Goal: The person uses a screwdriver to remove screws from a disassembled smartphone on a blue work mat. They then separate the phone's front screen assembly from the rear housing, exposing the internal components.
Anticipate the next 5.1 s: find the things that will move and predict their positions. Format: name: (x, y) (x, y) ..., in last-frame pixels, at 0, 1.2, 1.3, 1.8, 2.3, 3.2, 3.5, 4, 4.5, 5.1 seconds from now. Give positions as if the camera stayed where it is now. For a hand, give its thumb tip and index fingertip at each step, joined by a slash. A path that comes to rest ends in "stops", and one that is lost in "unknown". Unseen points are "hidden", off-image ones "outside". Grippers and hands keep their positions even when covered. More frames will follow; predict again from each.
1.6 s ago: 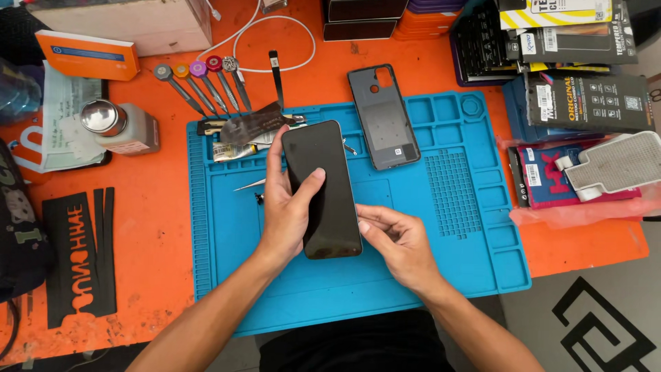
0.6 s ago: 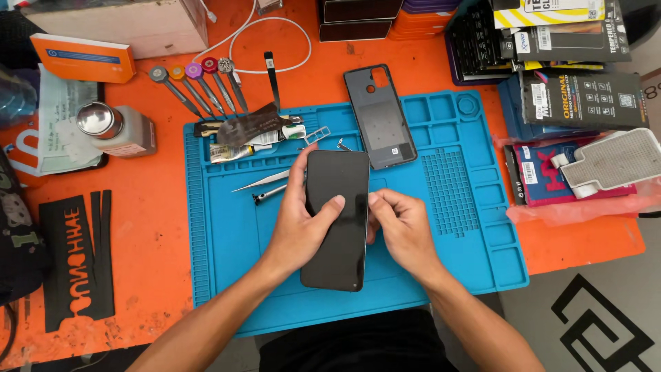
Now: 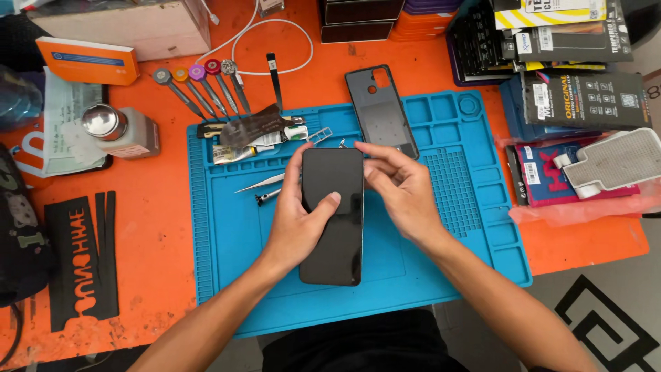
smartphone screen assembly with battery: (333, 216) (323, 223) (322, 223) (318, 224) (317, 224) (303, 230) (300, 231) (322, 166) (326, 167) (330, 171)
white phone midframe housing: (335, 216) (326, 224) (324, 224) (320, 225) (319, 226) (304, 230) (301, 231) (323, 166) (332, 165) (336, 171)
left hand: (334, 195)/(307, 140) (335, 211)/(336, 144) (335, 212)/(338, 145) (332, 217)/(340, 149) (334, 213)/(342, 146) (349, 223)/(346, 182) (346, 232)/(344, 194) (322, 187)/(302, 144) (344, 196)/(266, 122) (356, 209)/(314, 132)
right hand: (364, 171)/(355, 144) (374, 177)/(373, 173) (374, 179)/(373, 175) (371, 185)/(371, 181) (370, 181)/(366, 174) (362, 197)/(355, 191) (358, 205)/(352, 200) (369, 195)/(367, 156) (357, 226)/(361, 193) (359, 213)/(351, 187)

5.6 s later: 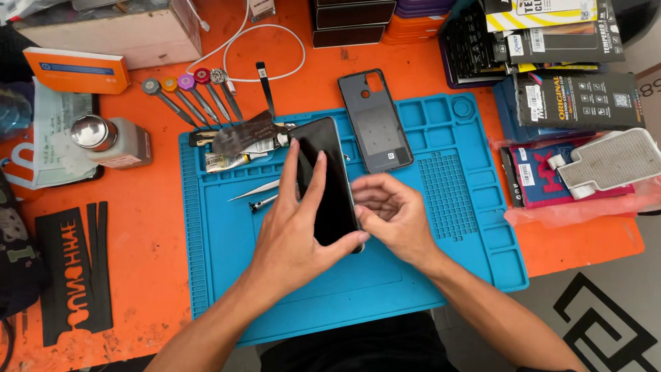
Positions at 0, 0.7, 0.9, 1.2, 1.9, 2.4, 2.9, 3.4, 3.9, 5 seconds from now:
smartphone screen assembly with battery: (326, 186) (328, 194) (332, 200) (331, 200) (334, 207) (339, 211) (336, 207) (323, 207) (319, 217) (331, 214)
white phone midframe housing: (330, 186) (331, 194) (334, 200) (333, 200) (336, 207) (341, 211) (338, 208) (324, 208) (320, 218) (334, 217)
left hand: (363, 239)/(323, 152) (366, 245)/(340, 168) (365, 248)/(342, 172) (362, 250)/(343, 175) (358, 258)/(348, 187) (357, 262)/(354, 196) (344, 261)/(353, 196) (302, 253)/(335, 188) (292, 251)/(330, 186) (309, 263)/(335, 181)
right hand: (355, 206)/(355, 201) (355, 188)/(352, 197) (360, 182)/(351, 175) (362, 177)/(359, 155) (366, 172)/(359, 141) (374, 161)/(358, 147) (383, 162)/(373, 155) (376, 176)/(362, 152) (373, 180)/(358, 169) (389, 154)/(364, 155)

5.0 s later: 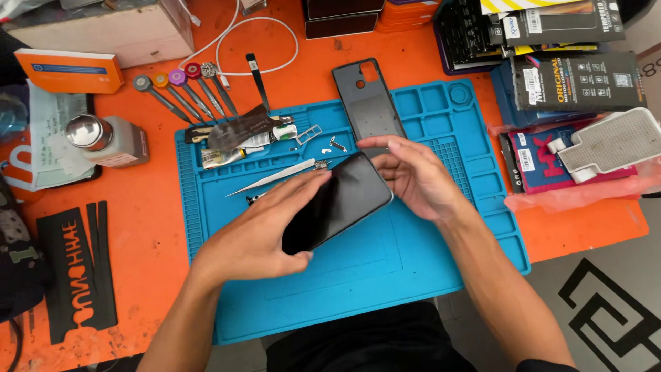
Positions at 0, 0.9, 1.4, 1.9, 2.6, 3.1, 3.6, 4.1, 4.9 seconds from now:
smartphone screen assembly with battery: (328, 207) (327, 196) (323, 195) (314, 190) (303, 181) (287, 186) (287, 191) (296, 215) (296, 223)
white phone midframe housing: (332, 210) (333, 200) (333, 202) (334, 205) (338, 205) (359, 199) (376, 195) (403, 185) (406, 182)
left hand: (308, 256)/(331, 173) (322, 243)/(329, 167) (320, 240)/(329, 168) (304, 224)/(322, 162) (296, 201)/(313, 156) (278, 181)/(283, 152) (283, 187)/(285, 155) (294, 219)/(279, 158) (329, 206)/(330, 202)
right hand: (385, 144)/(360, 147) (380, 149)/(348, 128) (378, 148)/(346, 130) (382, 147)/(352, 133) (386, 143)/(348, 131) (414, 127)/(361, 123) (432, 123)/(374, 117) (464, 116)/(399, 105) (471, 112)/(404, 101)

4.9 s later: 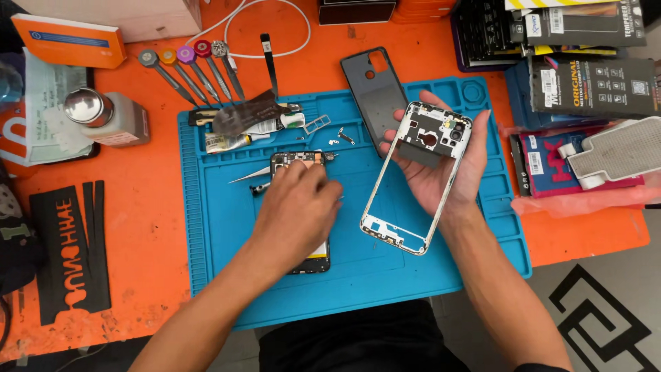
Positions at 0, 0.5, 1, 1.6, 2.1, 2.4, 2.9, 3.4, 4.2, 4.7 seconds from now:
white phone midframe housing: (416, 178) (420, 177) (422, 178) (422, 180) (417, 181) (413, 182) (416, 181) (399, 188) (368, 213) (369, 216)
tiny phone side button: hidden hidden hidden (374, 246) (335, 190) (352, 134) (381, 98) (380, 108) stops
left hand: (335, 198)/(336, 193) (334, 202)/(338, 193) (381, 239)/(369, 235) (370, 238)/(363, 235) (341, 190)/(345, 192) (349, 141)/(358, 129) (373, 106)/(382, 97) (326, 147)/(335, 143) (294, 209)/(274, 146) (307, 206)/(296, 166)
right hand: (490, 109)/(420, 93) (496, 111)/(425, 90) (497, 113)/(429, 92) (495, 112)/(426, 94) (487, 110)/(418, 97) (485, 109)/(415, 99) (484, 108)/(415, 97) (464, 111)/(397, 104) (364, 162)/(357, 147) (374, 161)/(362, 150)

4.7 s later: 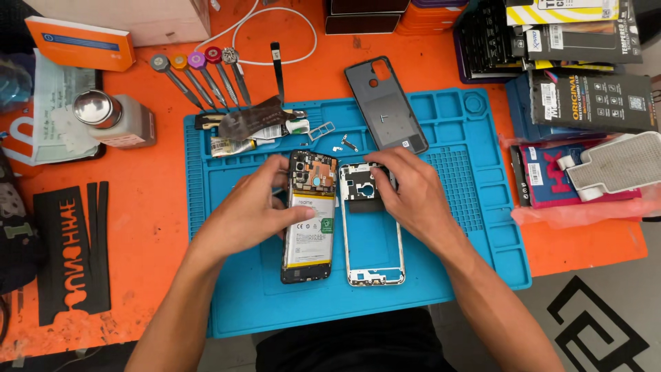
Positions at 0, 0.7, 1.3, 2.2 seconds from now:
smartphone screen assembly with battery: (310, 217) (313, 206) (315, 209) (344, 212)
white phone midframe housing: (372, 224) (399, 155) (388, 136) (389, 134)
left hand: (311, 213)/(300, 173) (311, 206)/(304, 164) (315, 206)/(308, 167) (338, 210)/(329, 175)
right hand: (378, 170)/(366, 160) (413, 97)/(402, 87) (402, 81)/(399, 67) (361, 203)/(353, 181)

